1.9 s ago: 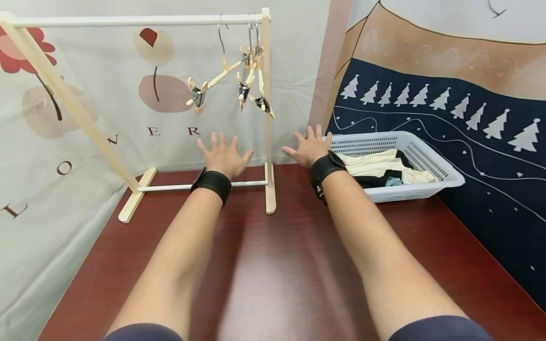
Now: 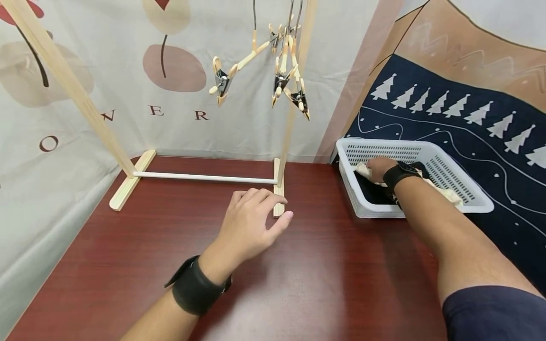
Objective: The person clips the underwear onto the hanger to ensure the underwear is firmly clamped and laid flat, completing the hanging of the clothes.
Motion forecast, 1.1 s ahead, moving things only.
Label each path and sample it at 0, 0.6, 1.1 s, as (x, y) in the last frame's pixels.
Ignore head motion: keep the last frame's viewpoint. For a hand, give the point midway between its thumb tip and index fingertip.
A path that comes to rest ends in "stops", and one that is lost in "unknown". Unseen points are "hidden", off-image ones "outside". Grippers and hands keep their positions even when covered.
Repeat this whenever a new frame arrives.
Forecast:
cream boxer briefs: (365, 171) (399, 155) (375, 126)
right hand: (376, 176) (408, 131) (407, 74)

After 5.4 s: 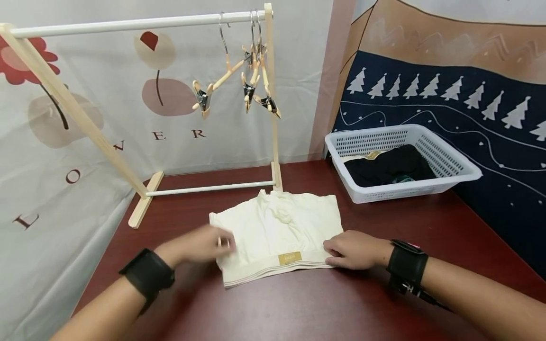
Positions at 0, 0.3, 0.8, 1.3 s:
left hand: (233, 248) (197, 122) (220, 77) (226, 79)

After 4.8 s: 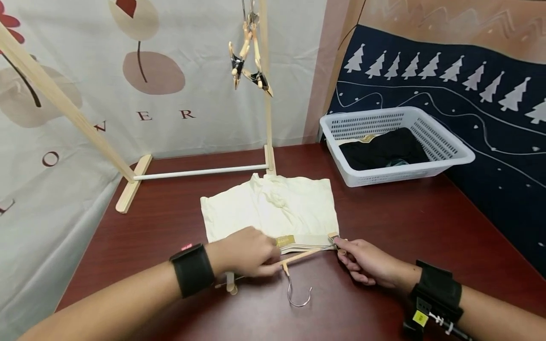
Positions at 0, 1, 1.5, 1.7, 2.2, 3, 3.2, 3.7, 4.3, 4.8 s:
cream boxer briefs: (271, 208) (266, 200) (264, 198) (263, 195) (265, 193) (266, 194) (266, 194) (267, 217) stops
wooden clip hanger: (284, 261) (286, 265) (283, 268) (283, 267) (284, 266) (283, 265) (284, 265) (285, 266) (247, 277) (237, 279)
left hand: (274, 265) (339, 240) (335, 232) (334, 229) (335, 227) (336, 233) (336, 234) (310, 215) (234, 240) (217, 263)
right hand: (344, 254) (347, 259) (344, 262) (343, 262) (344, 259) (340, 259) (340, 259) (332, 249) (257, 271) (244, 281)

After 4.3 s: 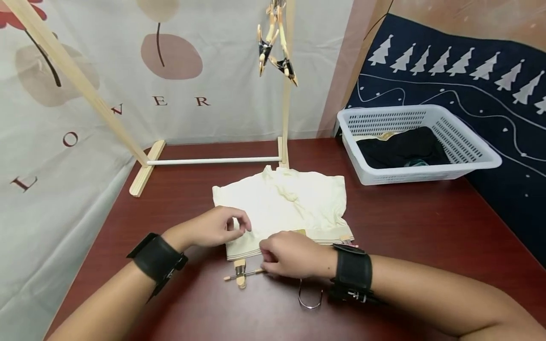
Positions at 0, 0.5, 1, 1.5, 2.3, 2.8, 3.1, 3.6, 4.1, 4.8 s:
wooden clip hanger: (258, 272) (248, 272) (240, 274) (234, 269) (230, 257) (228, 253) (228, 250) (232, 252) (290, 252) (292, 255)
left hand: (247, 234) (228, 255) (231, 259) (228, 255) (224, 254) (223, 252) (223, 252) (222, 253) (224, 258) (234, 257)
right hand: (269, 267) (255, 275) (251, 271) (242, 275) (240, 263) (239, 257) (239, 255) (239, 258) (282, 134) (285, 95)

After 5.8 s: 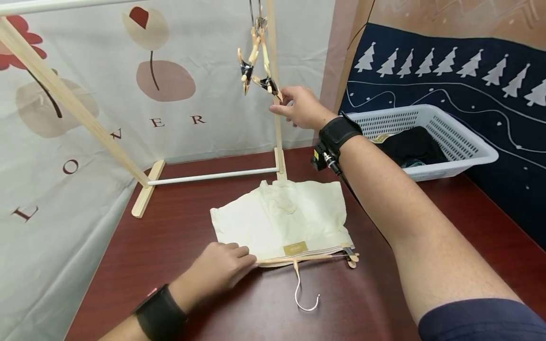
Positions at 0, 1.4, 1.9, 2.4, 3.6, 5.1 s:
cream boxer briefs: (282, 222) (97, 109) (102, 115) (108, 124) (90, 127) (90, 127)
wooden clip hanger: (295, 260) (45, 52) (53, 59) (65, 67) (50, 65) (50, 65)
black boxer briefs: (411, 148) (411, 148) (411, 148) (411, 148) hidden (389, 137)
left hand: (252, 266) (16, 93) unknown

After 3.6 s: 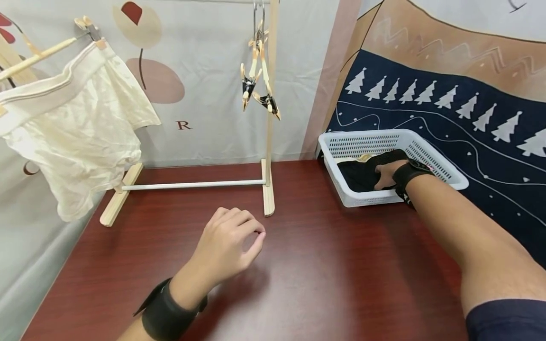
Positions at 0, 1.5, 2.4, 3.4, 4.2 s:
black boxer briefs: hidden (376, 157) (335, 143) (292, 243) (276, 221)
left hand: (262, 234) (258, 233) (271, 204) (264, 210) (249, 193)

